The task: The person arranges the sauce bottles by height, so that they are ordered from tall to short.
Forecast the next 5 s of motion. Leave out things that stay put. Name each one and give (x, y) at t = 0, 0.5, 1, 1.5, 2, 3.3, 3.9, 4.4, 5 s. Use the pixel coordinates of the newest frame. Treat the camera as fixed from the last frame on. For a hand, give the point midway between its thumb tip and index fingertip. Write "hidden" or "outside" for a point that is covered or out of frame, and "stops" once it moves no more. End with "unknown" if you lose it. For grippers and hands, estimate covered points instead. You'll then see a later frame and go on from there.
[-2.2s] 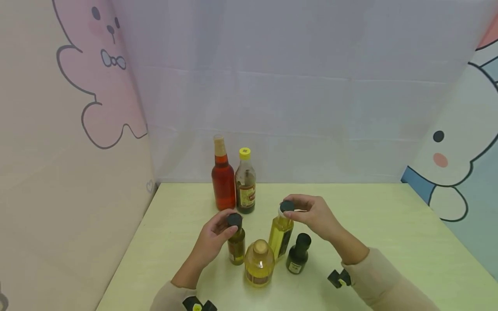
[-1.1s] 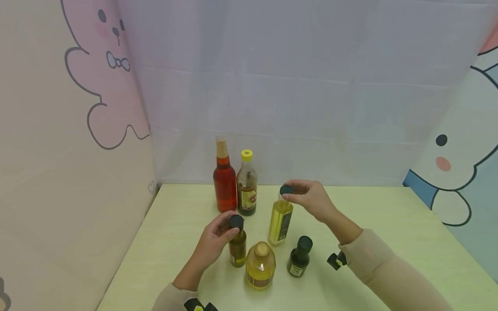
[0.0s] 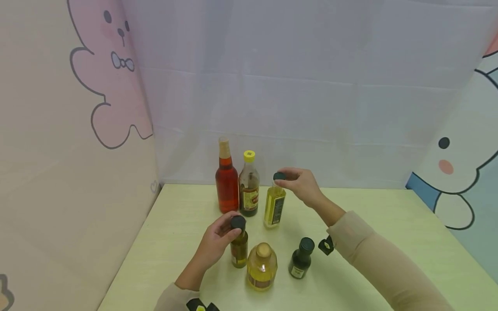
square pale yellow oil bottle with green cap: (275, 203) (272, 198) (270, 196) (268, 192) stops
right hand: (275, 178) (272, 173) (269, 171) (267, 170) (267, 169) (274, 171) (279, 174) (283, 179) (289, 189)

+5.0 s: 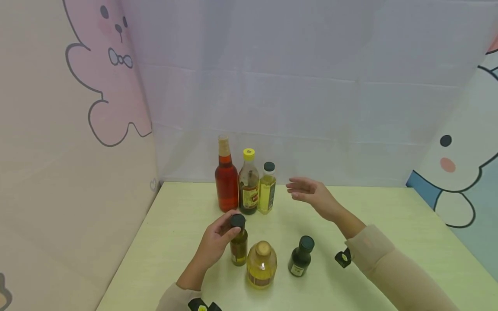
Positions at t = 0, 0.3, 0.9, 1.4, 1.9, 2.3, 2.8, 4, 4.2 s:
right hand: (289, 188) (291, 195) (297, 209) (300, 221) (308, 231) (306, 239) (305, 243) (304, 247) (304, 247)

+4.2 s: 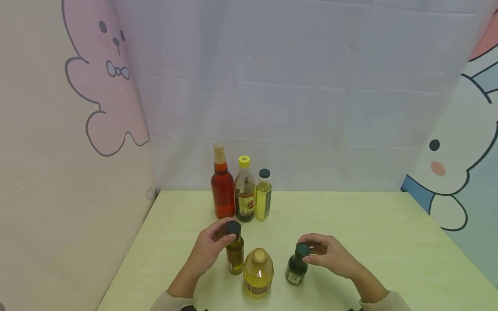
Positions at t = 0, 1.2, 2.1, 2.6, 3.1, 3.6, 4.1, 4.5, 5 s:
slim olive oil bottle with black cap: (234, 251) (236, 247) (241, 235) (245, 230) (251, 221) (255, 218) (262, 217) (266, 212) (270, 210)
left hand: (235, 227) (238, 221) (242, 208) (247, 203) (253, 195) (259, 191) (268, 190) (272, 187) (276, 185)

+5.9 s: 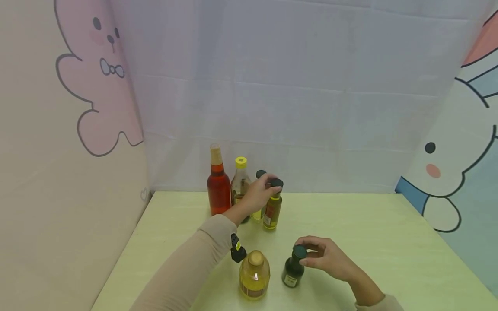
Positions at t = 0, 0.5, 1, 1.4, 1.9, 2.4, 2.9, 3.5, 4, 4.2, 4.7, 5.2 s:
left hand: (278, 182) (281, 181) (283, 180) (281, 181) (279, 179) (281, 178) (282, 178) (279, 182) (276, 184) (274, 185) (268, 195) (264, 208)

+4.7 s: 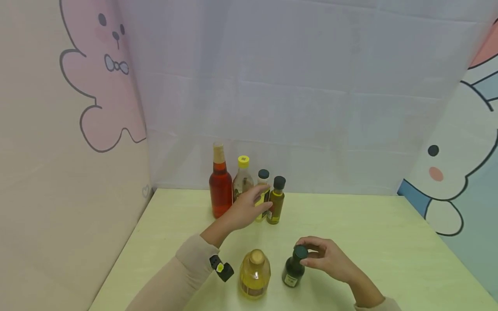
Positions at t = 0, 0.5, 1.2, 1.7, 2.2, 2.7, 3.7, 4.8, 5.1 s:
left hand: (270, 195) (266, 208) (264, 223) (262, 234) (259, 241) (260, 251) (260, 256) (260, 254) (260, 249)

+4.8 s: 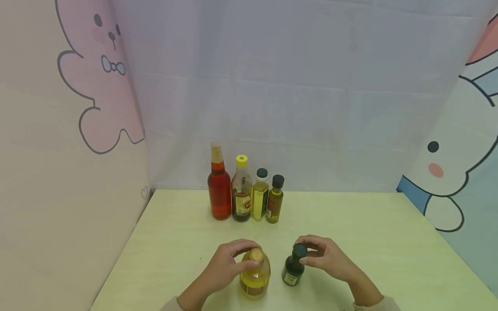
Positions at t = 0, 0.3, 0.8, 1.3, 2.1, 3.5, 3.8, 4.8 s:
round yellow oil bottle with gold cap: (254, 273) (255, 268) (256, 256) (259, 244) (266, 231) (287, 219) (292, 217) (295, 210)
left hand: (259, 254) (259, 249) (259, 237) (262, 226) (270, 211) (293, 200) (297, 198) (301, 192)

